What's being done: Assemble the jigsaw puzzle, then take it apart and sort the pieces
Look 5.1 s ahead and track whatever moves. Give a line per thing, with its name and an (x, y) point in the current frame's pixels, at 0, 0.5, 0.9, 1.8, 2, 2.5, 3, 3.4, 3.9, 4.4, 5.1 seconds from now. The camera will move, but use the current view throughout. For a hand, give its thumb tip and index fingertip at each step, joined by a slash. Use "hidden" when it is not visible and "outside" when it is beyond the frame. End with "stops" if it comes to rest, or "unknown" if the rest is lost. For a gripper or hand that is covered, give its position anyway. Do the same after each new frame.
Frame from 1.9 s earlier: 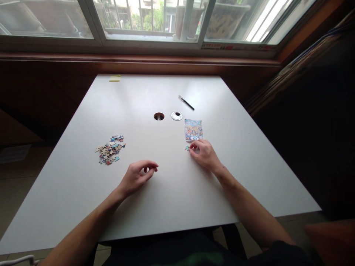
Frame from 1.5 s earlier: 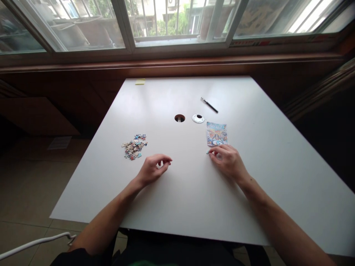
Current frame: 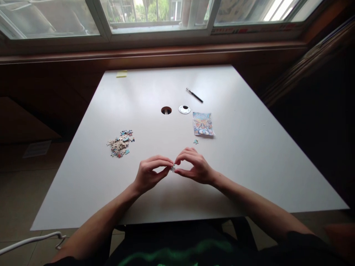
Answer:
orange and gray puzzle piece: (173, 168) (175, 165) (175, 164) (192, 139) stops
navy and white puzzle piece: hidden hidden hidden hidden hidden hidden (121, 144) (131, 140) (173, 166) (173, 165) (139, 145)
left hand: (170, 169)/(174, 167) (171, 167)/(172, 166) (171, 167)/(171, 164) (162, 161)/(165, 159) (160, 161)/(165, 160) (122, 142)/(124, 139) (121, 145)/(122, 143) (133, 142)/(133, 141) (172, 168)/(174, 165) (170, 165)/(172, 163) (139, 147)/(139, 146)
right hand: (175, 171)/(178, 166) (178, 166)/(178, 165) (178, 167)/(178, 166) (195, 140)/(195, 143) (195, 140)/(192, 139) (196, 141)/(194, 141) (195, 143)/(195, 142) (193, 145)/(191, 146) (179, 165)/(178, 165) (179, 165)/(179, 167) (191, 153)/(190, 153)

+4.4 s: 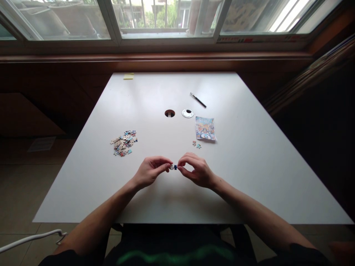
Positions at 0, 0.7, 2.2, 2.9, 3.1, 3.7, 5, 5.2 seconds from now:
navy and white puzzle piece: (174, 167) (142, 146) (144, 151) stops
dark multicolored puzzle piece: hidden hidden (168, 160) (175, 169) (175, 170) (168, 164) (147, 153) (147, 153)
left hand: (171, 167)/(173, 165) (141, 147)/(141, 146) (165, 162)/(169, 162) (170, 171)/(172, 169) (173, 175)/(174, 172) (167, 168)/(168, 162) (135, 143)/(137, 141) (136, 144)/(138, 142)
right hand: (180, 168)/(179, 169) (192, 156)/(191, 157) (182, 166)/(181, 165) (180, 169)/(180, 170) (180, 170)/(179, 170) (182, 167)/(182, 167) (184, 164)/(184, 166) (184, 165)/(184, 166)

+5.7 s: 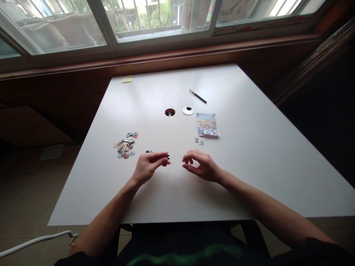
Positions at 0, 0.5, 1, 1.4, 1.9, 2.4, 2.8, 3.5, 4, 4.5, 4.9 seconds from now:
blue and cream puzzle piece: (168, 157) (178, 167) (189, 148) (192, 146) (197, 142) (197, 142) (197, 142) (197, 142) (197, 142) (197, 142) hidden
turquoise patterned puzzle piece: hidden hidden hidden hidden hidden (130, 141) (139, 140) (178, 167) (178, 167) (188, 152) (197, 145)
left hand: (166, 159)/(166, 154) (177, 171)/(175, 168) (171, 164)/(169, 161) (168, 161)/(166, 161) (131, 142)/(131, 141) (130, 143)/(130, 141) (138, 142)/(140, 142) (177, 170)/(179, 165) (176, 169)/(177, 167) (172, 167)/(170, 160) (169, 166)/(169, 160)
right hand: (185, 165)/(185, 164) (182, 169)/(180, 166) (193, 150)/(193, 148) (196, 148)/(194, 146) (200, 144)/(197, 142) (198, 147)/(195, 146) (194, 151)/(191, 152) (184, 167)/(182, 168) (184, 167)/(183, 164) (193, 153)/(189, 151) (201, 145)/(199, 146)

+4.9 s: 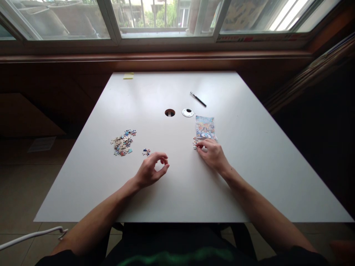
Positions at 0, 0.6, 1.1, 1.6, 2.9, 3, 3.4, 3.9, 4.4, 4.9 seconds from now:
gray-blue puzzle piece: hidden hidden hidden (126, 138) (175, 171) (175, 171) (175, 171) (175, 170) (149, 145) (147, 146)
left hand: (167, 166)/(167, 160) (137, 141)/(139, 141) (128, 139)/(128, 139) (128, 137)/(129, 137) (173, 175)/(174, 174) (172, 173)/(173, 175) (171, 173)/(173, 174) (171, 172)/(174, 173) (149, 148)/(152, 148) (130, 138)/(134, 137)
right hand: (199, 147)/(197, 148) (200, 145)/(198, 146) (199, 147)/(196, 147) (197, 148)/(193, 149) (181, 171)/(181, 172) (181, 171)/(180, 173) (180, 173)/(180, 174) (180, 169)/(181, 173) stops

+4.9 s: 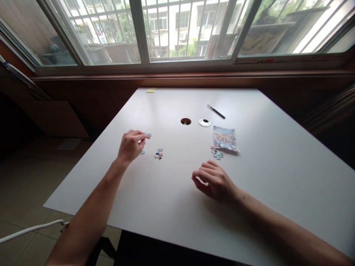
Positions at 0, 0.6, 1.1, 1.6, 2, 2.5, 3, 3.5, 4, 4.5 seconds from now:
gray-green puzzle piece: hidden (139, 143) (187, 156) (200, 169) (208, 155) (210, 155) stops
light blue puzzle piece: hidden hidden hidden hidden hidden hidden hidden (142, 135) (190, 165) (196, 176)
left hand: (144, 140)/(149, 140) (140, 142)/(139, 143) (179, 153)/(179, 151) (193, 171)/(193, 168) (185, 162)/(188, 162) (165, 147)/(167, 148) (145, 136)/(146, 133) (142, 133)/(142, 133) (182, 169)/(185, 166) (185, 180)/(190, 178)
right hand: (196, 178)/(196, 181) (199, 176)/(200, 179) (207, 168)/(207, 169) (202, 172)/(201, 173) (211, 160)/(210, 162) (214, 156)/(214, 157) (215, 156)/(215, 155) (216, 156)/(214, 154) (202, 174)/(202, 172) (199, 180)/(199, 179)

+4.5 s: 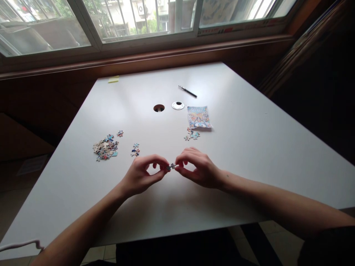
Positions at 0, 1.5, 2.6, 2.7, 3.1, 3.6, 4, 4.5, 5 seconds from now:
light blue puzzle piece: (172, 166) (139, 147) (139, 147) (139, 147) (139, 147) hidden hidden hidden hidden
dark blue and tan puzzle piece: hidden hidden (166, 160) (168, 162) (172, 166) (141, 141) (140, 143) (139, 147) (139, 147)
left hand: (165, 172)/(169, 169) (121, 142)/(125, 135) (160, 163)/(164, 164) (163, 166)/(165, 166) (167, 171)/(167, 168) (138, 143)/(140, 142) (134, 145)/(141, 145) (130, 144)/(134, 144) (120, 138)/(119, 136)
right hand: (178, 168)/(178, 167) (185, 158)/(182, 156) (179, 166)/(177, 164) (177, 168)/(177, 165) (177, 166)/(178, 166) (183, 160)/(181, 162) stops

